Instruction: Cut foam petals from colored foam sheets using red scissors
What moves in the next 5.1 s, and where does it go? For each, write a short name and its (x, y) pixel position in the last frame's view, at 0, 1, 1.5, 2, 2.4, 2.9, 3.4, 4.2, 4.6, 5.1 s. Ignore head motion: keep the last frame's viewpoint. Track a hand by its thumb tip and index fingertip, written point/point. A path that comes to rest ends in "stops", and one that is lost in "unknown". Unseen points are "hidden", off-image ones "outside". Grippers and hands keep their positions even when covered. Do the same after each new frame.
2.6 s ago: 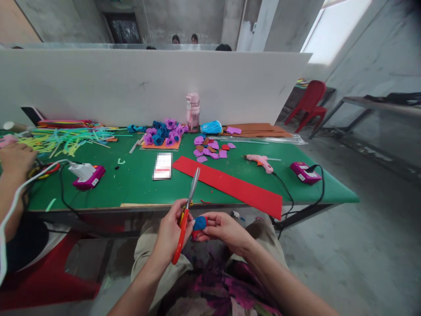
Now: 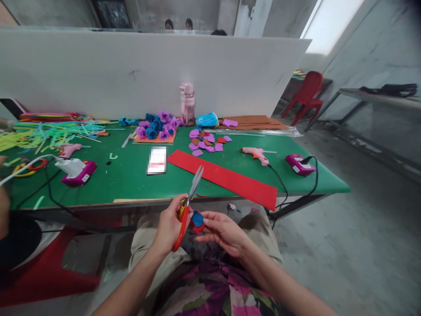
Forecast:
red and yellow handled scissors: (187, 207) (193, 210) (194, 211) (185, 214) (190, 214) (185, 223) (193, 242) (198, 242) stops
small stack of blue and red foam pieces: (198, 221) (201, 224) (201, 223) (208, 214) (205, 215) (210, 215) (221, 205) (220, 210) stops
left hand: (190, 214)/(188, 198) (192, 216)/(196, 201) (196, 218)/(197, 201) (200, 219)/(189, 204) (202, 219)/(194, 205) (195, 224)/(192, 211) (193, 251)/(198, 233) (194, 251)/(204, 233) (194, 253)/(203, 239) (197, 255)/(205, 247)
right hand: (200, 220)/(195, 219) (206, 215)/(199, 220) (200, 221)/(198, 218) (213, 211)/(213, 208) (209, 215)/(209, 214) (210, 214)/(209, 215) (221, 205)/(221, 206) (218, 211)/(216, 211) stops

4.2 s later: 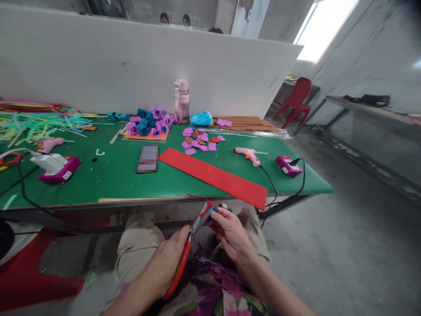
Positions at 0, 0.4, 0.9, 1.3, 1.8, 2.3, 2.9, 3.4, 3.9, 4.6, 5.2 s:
red and yellow handled scissors: (188, 243) (188, 244) (188, 246) (190, 245) (188, 250) (182, 232) (172, 226) (173, 225) (176, 245) (181, 254) (191, 239)
small stack of blue and red foam pieces: (211, 211) (211, 212) (211, 213) (209, 216) (208, 219) (197, 239) (195, 223) (196, 216) (209, 211) (212, 208) (219, 205)
left hand: (184, 252)/(194, 233) (184, 254)/(193, 240) (187, 257)/(195, 248) (190, 255)/(197, 243) (190, 256)/(194, 248) (190, 239)/(188, 220) (188, 224)/(179, 210) (187, 220)/(182, 211) (191, 247)/(184, 234) (196, 279)/(194, 270) (184, 255)/(192, 243)
right hand: (209, 211)/(208, 212) (209, 213)/(208, 213) (209, 212)/(208, 213) (207, 216)/(207, 216) (207, 215)/(207, 217) (195, 241)/(196, 243) (194, 228)/(196, 221) (192, 218)/(192, 219) (205, 212)/(203, 211) (209, 209)/(208, 208) (216, 206)/(216, 207)

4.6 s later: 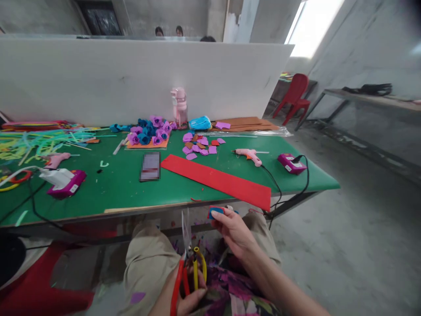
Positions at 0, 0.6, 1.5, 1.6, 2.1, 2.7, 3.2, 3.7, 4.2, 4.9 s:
red and yellow handled scissors: (187, 262) (197, 245) (203, 242) (203, 242) (205, 245) (204, 248) (199, 249) (188, 228) (187, 229) (172, 231)
small stack of blue and red foam pieces: (216, 212) (223, 209) (224, 210) (224, 210) (225, 211) (225, 211) (223, 214) (208, 241) (209, 237) (199, 230)
left hand: (205, 287)/(202, 278) (190, 262)/(198, 250) (195, 257)/(202, 246) (195, 258)/(202, 247) (195, 262)/(202, 251) (197, 265)/(202, 259) (199, 260)/(200, 259) (200, 245)/(196, 236) (200, 243)/(198, 235) (196, 234)/(186, 229)
right hand: (212, 214)/(211, 213) (220, 211)/(220, 211) (222, 214)/(221, 210) (222, 213)/(221, 210) (222, 213)/(221, 210) (220, 214)/(219, 212) (220, 215)/(220, 214) (203, 248)/(205, 248) (205, 243)/(207, 245) (216, 211)/(206, 229)

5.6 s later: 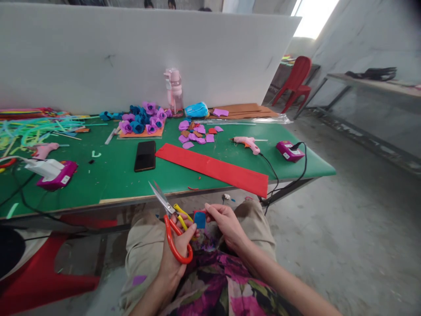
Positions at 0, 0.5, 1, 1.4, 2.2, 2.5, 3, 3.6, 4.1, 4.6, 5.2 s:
red and yellow handled scissors: (174, 219) (170, 221) (176, 217) (193, 231) (192, 226) (185, 210) (191, 207) (193, 207) (189, 203) (191, 201) (182, 202)
small stack of blue and red foam pieces: (200, 219) (195, 217) (203, 213) (218, 200) (219, 202) (207, 216) (204, 222) (204, 222) (212, 208) (205, 227) (208, 218)
left hand: (197, 224)/(187, 217) (193, 223)/(184, 220) (197, 219)/(189, 215) (193, 241)/(196, 237) (199, 234)/(198, 224) (196, 220)/(191, 210) (198, 221)/(193, 210) (197, 220)/(193, 210) (206, 215)/(197, 207) (201, 222)/(197, 210) (199, 216)/(194, 210)
right hand: (205, 204)/(204, 219) (208, 214)/(207, 215) (199, 217)/(200, 219) (215, 202)/(215, 202) (215, 204)/(216, 204) (203, 220)/(204, 220) (201, 227)/(201, 229) (201, 225)/(202, 226) (209, 210)/(210, 210) (203, 226)/(205, 224) (208, 212)/(211, 216)

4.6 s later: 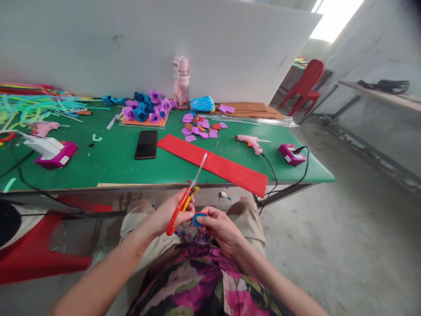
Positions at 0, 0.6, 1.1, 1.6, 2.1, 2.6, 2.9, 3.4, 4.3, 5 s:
red and yellow handled scissors: (188, 193) (179, 194) (183, 197) (183, 215) (185, 223) (186, 224) (186, 224) (186, 226) hidden (194, 218)
small stack of blue and red foam pieces: (200, 219) (204, 211) (205, 211) (212, 203) (213, 207) (213, 209) (213, 209) (213, 211) (205, 218) (202, 229)
left hand: (196, 215)/(193, 203) (195, 208)/(190, 203) (199, 211)/(192, 203) (181, 225)/(182, 223) (177, 228)/(181, 224) (177, 230)/(181, 224) (178, 229)/(181, 226) (175, 229)/(180, 228) unknown
right hand: (198, 218)/(200, 217) (204, 205)/(206, 210) (205, 207)/(206, 208) (214, 200)/(212, 200) (212, 204)/(211, 204) (213, 205)/(212, 205) (213, 205)/(211, 205) (212, 205)/(211, 205) (204, 212)/(203, 212) (196, 234)/(193, 219)

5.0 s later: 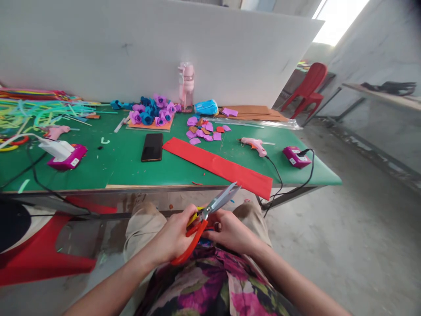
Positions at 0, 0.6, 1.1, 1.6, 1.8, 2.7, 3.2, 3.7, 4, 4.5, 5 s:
red and yellow handled scissors: (201, 219) (184, 202) (192, 222) (199, 222) (201, 222) (202, 225) (203, 227) (201, 228) (189, 218) (193, 206) (193, 205)
small stack of blue and red foam pieces: (209, 230) (210, 201) (226, 193) (228, 194) (228, 195) (229, 195) (228, 196) (225, 200) (219, 209) (208, 217) (214, 209)
left hand: (200, 232)/(199, 225) (199, 204)/(194, 202) (189, 230)/(192, 225) (191, 232)/(197, 225) (193, 232)/(199, 226) (193, 235)/(198, 230) (197, 241)/(201, 235) (197, 243)/(200, 237) (197, 227)/(195, 225) (204, 219)/(198, 215) (202, 214)/(203, 211)
right hand: (204, 235)/(201, 220) (206, 204)/(204, 202) (225, 194)/(223, 194) (225, 197)/(222, 197) (225, 197)/(222, 196) (224, 197)/(220, 196) (222, 200)/(220, 199) (220, 202)/(216, 202) (215, 212)/(215, 212) (205, 223)/(205, 224) (214, 206)/(214, 210)

